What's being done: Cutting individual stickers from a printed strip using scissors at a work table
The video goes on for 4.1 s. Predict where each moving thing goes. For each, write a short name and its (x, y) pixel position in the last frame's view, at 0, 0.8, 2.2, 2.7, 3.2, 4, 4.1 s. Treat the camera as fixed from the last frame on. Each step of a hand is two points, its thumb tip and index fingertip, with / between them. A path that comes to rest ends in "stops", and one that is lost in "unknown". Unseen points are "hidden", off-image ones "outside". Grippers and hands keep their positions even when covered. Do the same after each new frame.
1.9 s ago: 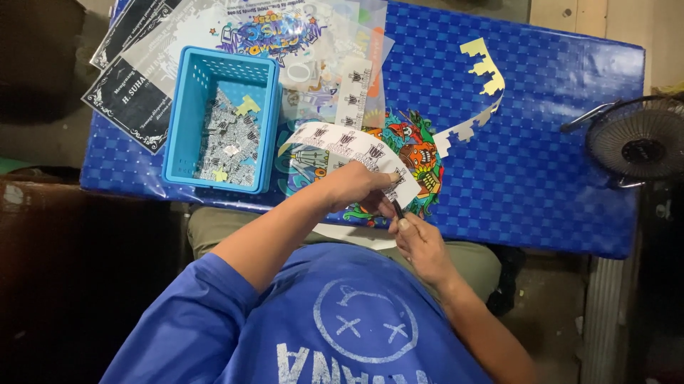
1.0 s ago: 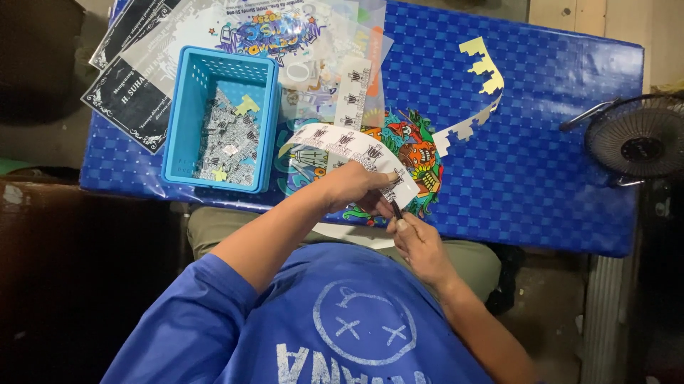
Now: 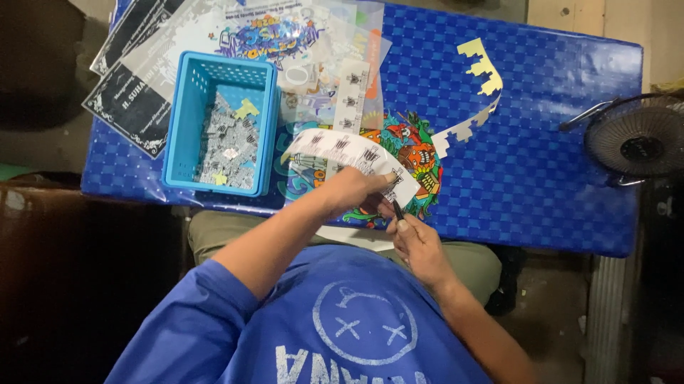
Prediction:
white printed sticker strip: (349, 147) (350, 173) (353, 187) (359, 192) (360, 191) (355, 184) (354, 184)
red-handled scissors: (400, 214) (405, 204) stops
left hand: (395, 179)/(390, 191) (395, 168)/(391, 199) (398, 175)/(396, 212) (400, 178)/(410, 225) (408, 169)/(413, 209) (390, 191)/(392, 178) (390, 196)/(395, 175)
right hand: (400, 221)/(387, 233) (406, 210)/(387, 220) (403, 203)/(390, 226) (408, 193)/(399, 220) (409, 196)/(399, 221) (408, 200)/(398, 227) (406, 199)/(396, 226)

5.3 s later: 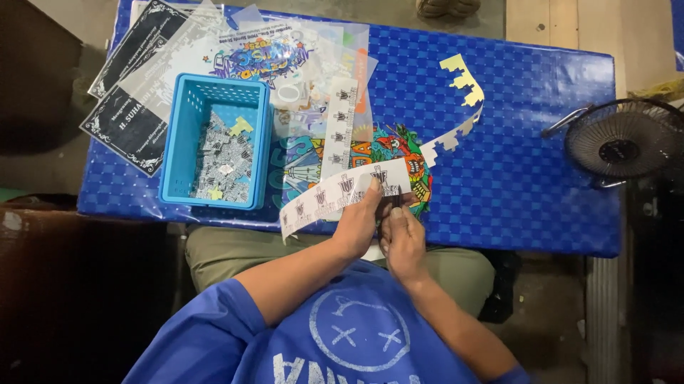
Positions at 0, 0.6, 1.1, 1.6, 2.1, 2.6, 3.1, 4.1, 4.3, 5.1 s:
white printed sticker strip: (343, 189) (341, 188) (344, 190) (351, 193) (350, 193) (342, 187) (329, 188) (335, 189) stops
red-handled scissors: (395, 205) (394, 204) (395, 204) (395, 202) (394, 201) (391, 218) (399, 224) (390, 219) stops
left hand: (387, 182)/(392, 191) (384, 169)/(415, 193) (379, 178)/(413, 195) (382, 176)/(413, 197) (381, 182)/(415, 193) (369, 175)/(385, 204) (351, 174)/(395, 184) (368, 181)/(377, 203) (366, 178)/(392, 204) (370, 172)/(408, 194)
right hand: (395, 206)/(385, 230) (392, 207)/(381, 230) (390, 205)/(382, 231) (394, 200)/(386, 226) (392, 199)/(383, 227) (397, 208)/(380, 224) (401, 217)/(386, 218) (397, 209)/(374, 219) stops

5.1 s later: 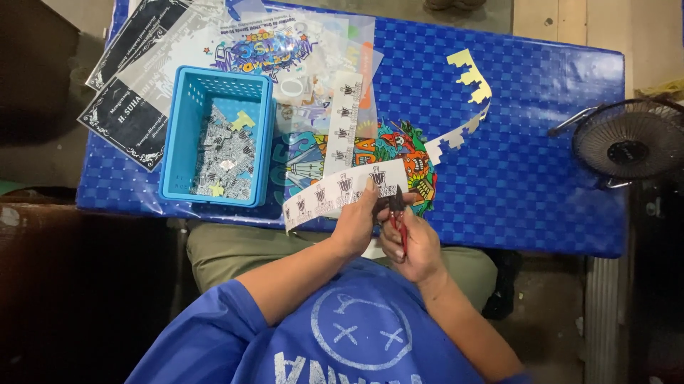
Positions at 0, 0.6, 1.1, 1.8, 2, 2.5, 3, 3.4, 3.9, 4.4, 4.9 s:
white printed sticker strip: (343, 187) (345, 184) (346, 185) (348, 188) (347, 187) (351, 186) (352, 186) (351, 188) (349, 182) (351, 172) (350, 171)
red-handled scissors: (400, 217) (400, 216) (399, 216) (395, 209) (392, 208) (393, 203) (395, 200) (396, 200) (402, 197) stops
left hand: (378, 172)/(415, 194) (395, 161)/(415, 191) (396, 164)/(419, 196) (377, 180)/(412, 193) (379, 177)/(410, 189) (383, 175)/(412, 187) (385, 176)/(409, 207) (382, 181)/(395, 229) (387, 179)/(387, 187) (381, 192)/(386, 184) (389, 190)/(389, 194)
right hand: (406, 206)/(380, 216) (406, 208)/(383, 220) (405, 209)/(384, 222) (399, 209)/(384, 217) (397, 209)/(382, 219) (400, 204)/(388, 220) (401, 201)/(393, 223) (402, 201)/(391, 224) stops

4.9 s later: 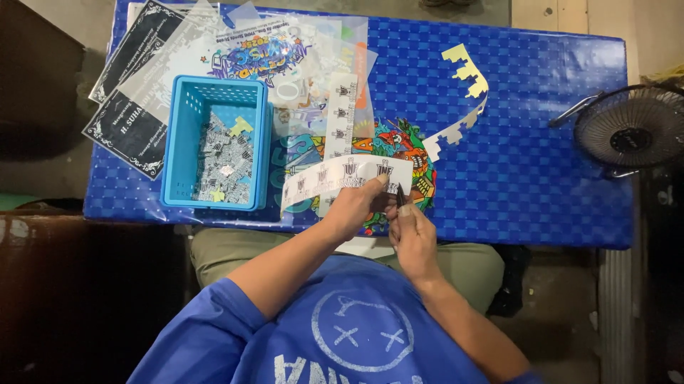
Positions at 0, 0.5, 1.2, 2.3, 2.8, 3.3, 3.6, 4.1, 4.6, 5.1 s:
white printed sticker strip: (345, 172) (351, 166) (367, 152) (371, 149) (376, 151) (376, 148) (365, 157) (362, 163) (362, 162) (368, 156)
left hand: (384, 189)/(386, 194) (390, 181)/(391, 197) (391, 181)/(384, 195) (385, 181)/(381, 199) (385, 185)/(382, 199) (388, 187)/(384, 198) (389, 183)/(386, 201) (390, 188)/(391, 209) (392, 189)/(389, 212) (386, 188)/(380, 211)
right hand: (407, 206)/(386, 219) (404, 211)/(387, 225) (406, 212)/(389, 225) (401, 215)/(385, 228) (401, 217)/(385, 231) (401, 218)/(385, 233) (403, 214)/(385, 231) (404, 214)/(391, 237) (404, 213)/(385, 229) (404, 215)/(387, 231)

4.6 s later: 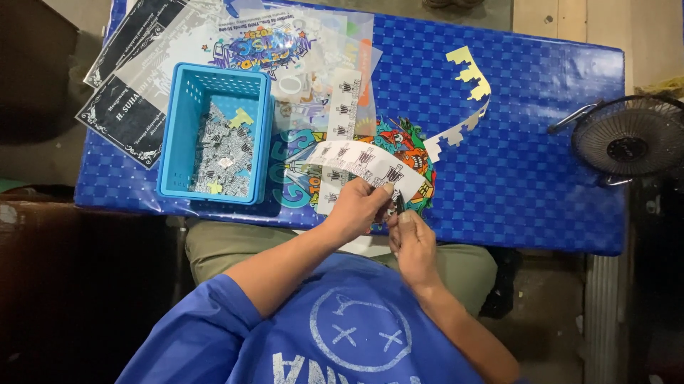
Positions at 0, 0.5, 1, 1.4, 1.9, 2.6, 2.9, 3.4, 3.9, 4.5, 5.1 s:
white printed sticker strip: (366, 160) (372, 154) (382, 150) stops
left hand: (395, 188)/(391, 211) (389, 187)/(382, 210) (387, 182)/(381, 201) stops

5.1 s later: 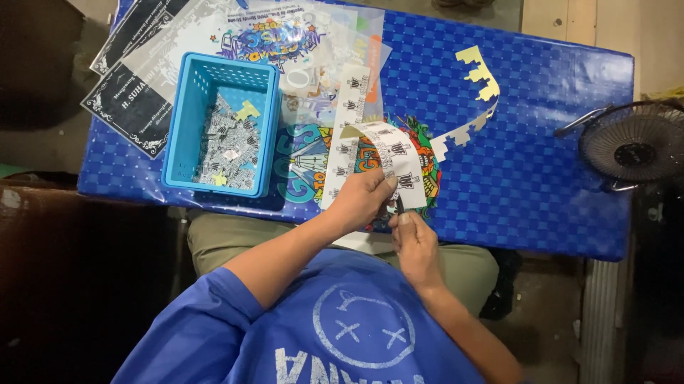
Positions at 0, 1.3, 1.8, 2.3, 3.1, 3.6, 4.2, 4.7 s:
white printed sticker strip: (393, 148) (376, 163) (374, 163) (355, 165) (364, 169) (336, 173) stops
red-handled scissors: (401, 208) (406, 204) (408, 202) (415, 202) (434, 200) (435, 191) (409, 213) (411, 214)
left hand: (391, 184)/(384, 201) (406, 193)/(400, 207) (398, 188)/(391, 207) (384, 170)/(390, 188) (416, 207)/(407, 184) (387, 176)/(395, 198) (383, 176)/(397, 195) (384, 181)/(390, 203)
right hand: (407, 215)/(390, 229) (414, 211)/(395, 226) (415, 208)/(395, 220) (404, 208)/(396, 201) (430, 199)/(415, 195) (430, 198)/(413, 194) (416, 206)/(401, 236) (414, 210)/(392, 214)

